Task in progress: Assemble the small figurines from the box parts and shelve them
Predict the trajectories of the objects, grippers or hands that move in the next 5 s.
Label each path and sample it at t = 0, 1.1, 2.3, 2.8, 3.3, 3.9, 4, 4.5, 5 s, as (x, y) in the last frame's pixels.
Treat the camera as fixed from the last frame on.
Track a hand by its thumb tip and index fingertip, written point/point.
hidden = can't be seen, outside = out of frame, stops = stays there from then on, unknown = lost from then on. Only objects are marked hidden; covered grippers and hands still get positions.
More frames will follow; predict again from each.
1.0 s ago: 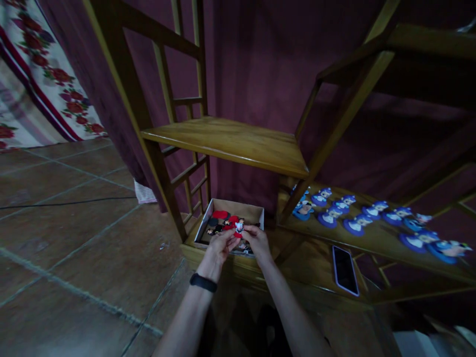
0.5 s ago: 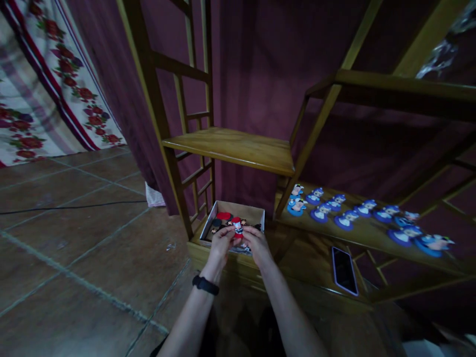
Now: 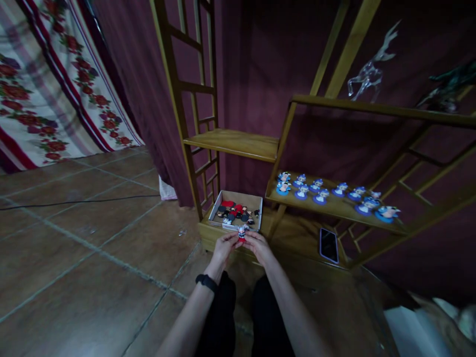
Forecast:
white-haired figurine on red base: (242, 235) (245, 248) stops
left hand: (241, 238)/(241, 233) (250, 253)/(244, 247) (248, 248)/(244, 243) (246, 252)/(243, 246) (247, 248)/(247, 244) (243, 247)/(244, 246) (244, 247)/(245, 246) (246, 248)/(245, 247) (248, 250)/(244, 247)
right hand: (246, 237)/(244, 234) (247, 253)/(248, 245) (245, 248)/(248, 244) (246, 248)/(247, 244) (247, 245)/(246, 242) (247, 246)/(246, 244) stops

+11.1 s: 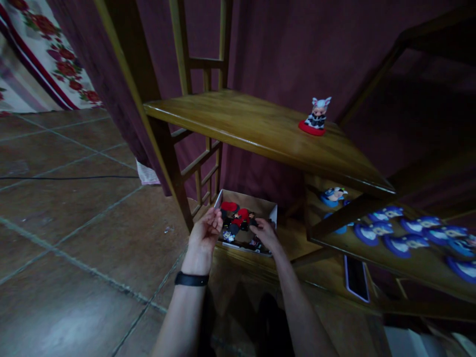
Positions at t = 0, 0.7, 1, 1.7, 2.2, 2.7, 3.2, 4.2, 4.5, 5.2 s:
dark gray round base: (253, 223) (246, 219) (225, 212) (234, 215) (240, 220) (244, 226) (244, 229) (244, 233) (244, 232) (248, 230)
black-haired figurine: hidden hidden (262, 225) (254, 222) (254, 222) (254, 223) (252, 226) (251, 229) (251, 227) (250, 220)
left hand: (216, 216)/(214, 209) (246, 219)/(241, 217) (226, 213)/(220, 211) (234, 219)/(233, 215) (241, 220)/(240, 218) (248, 221)/(246, 224) (248, 222)/(245, 227) (247, 227)/(246, 231) (247, 226)/(244, 229) (247, 225)/(245, 224)
right hand: (252, 227)/(253, 222) (259, 218)/(252, 220) (265, 228)/(260, 227) (254, 222)/(252, 215) (252, 224)/(251, 219) (253, 226)/(248, 221) (254, 227)/(248, 223) (253, 233)/(246, 227) (250, 231)/(247, 214) (251, 225)/(252, 226)

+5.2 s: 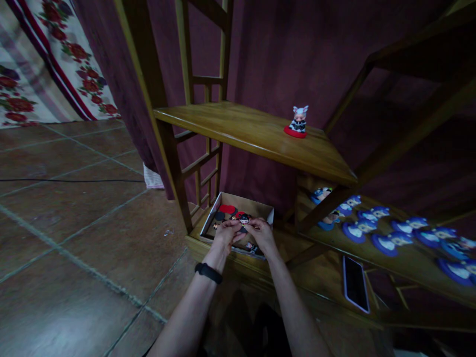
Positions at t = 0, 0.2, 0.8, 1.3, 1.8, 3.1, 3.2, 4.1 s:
dark gray round base: (242, 230) (244, 231) (246, 228) (250, 228) (251, 231) (273, 268) (274, 274) (288, 261)
black-haired figurine: (245, 220) (246, 221) (246, 219) (250, 218) (251, 222) (262, 263) (264, 268) (268, 247)
left hand: (242, 226)/(240, 224) (244, 225)/(239, 224) (245, 224)/(241, 221) (250, 227)/(248, 222) (252, 228)/(250, 224) (274, 284)/(268, 263) (278, 292)/(269, 270) (308, 294)/(277, 261)
right hand: (246, 225)/(247, 226) (246, 227)/(247, 227) (251, 225)/(249, 224) (252, 224)/(251, 224) (253, 225)/(253, 225) (277, 282)/(274, 258) (279, 289)/(275, 264) (291, 348)/(282, 317)

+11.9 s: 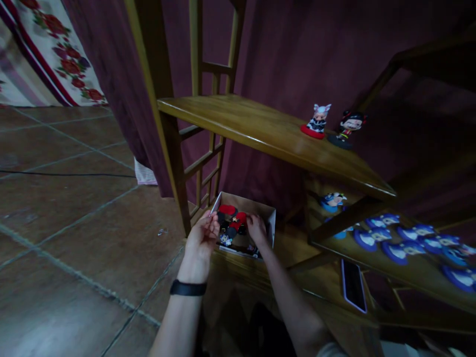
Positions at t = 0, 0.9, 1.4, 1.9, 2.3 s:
dark gray round base: hidden hidden (236, 214) (234, 214) (219, 219)
left hand: (213, 218)/(210, 212) (197, 217)/(195, 210) (201, 216)/(199, 209) (219, 220)/(217, 214) (218, 220)/(219, 212)
right hand: (249, 219)/(245, 215) (233, 215)/(236, 211) (236, 211)/(240, 211) (240, 215)/(239, 213) (248, 225)/(245, 224)

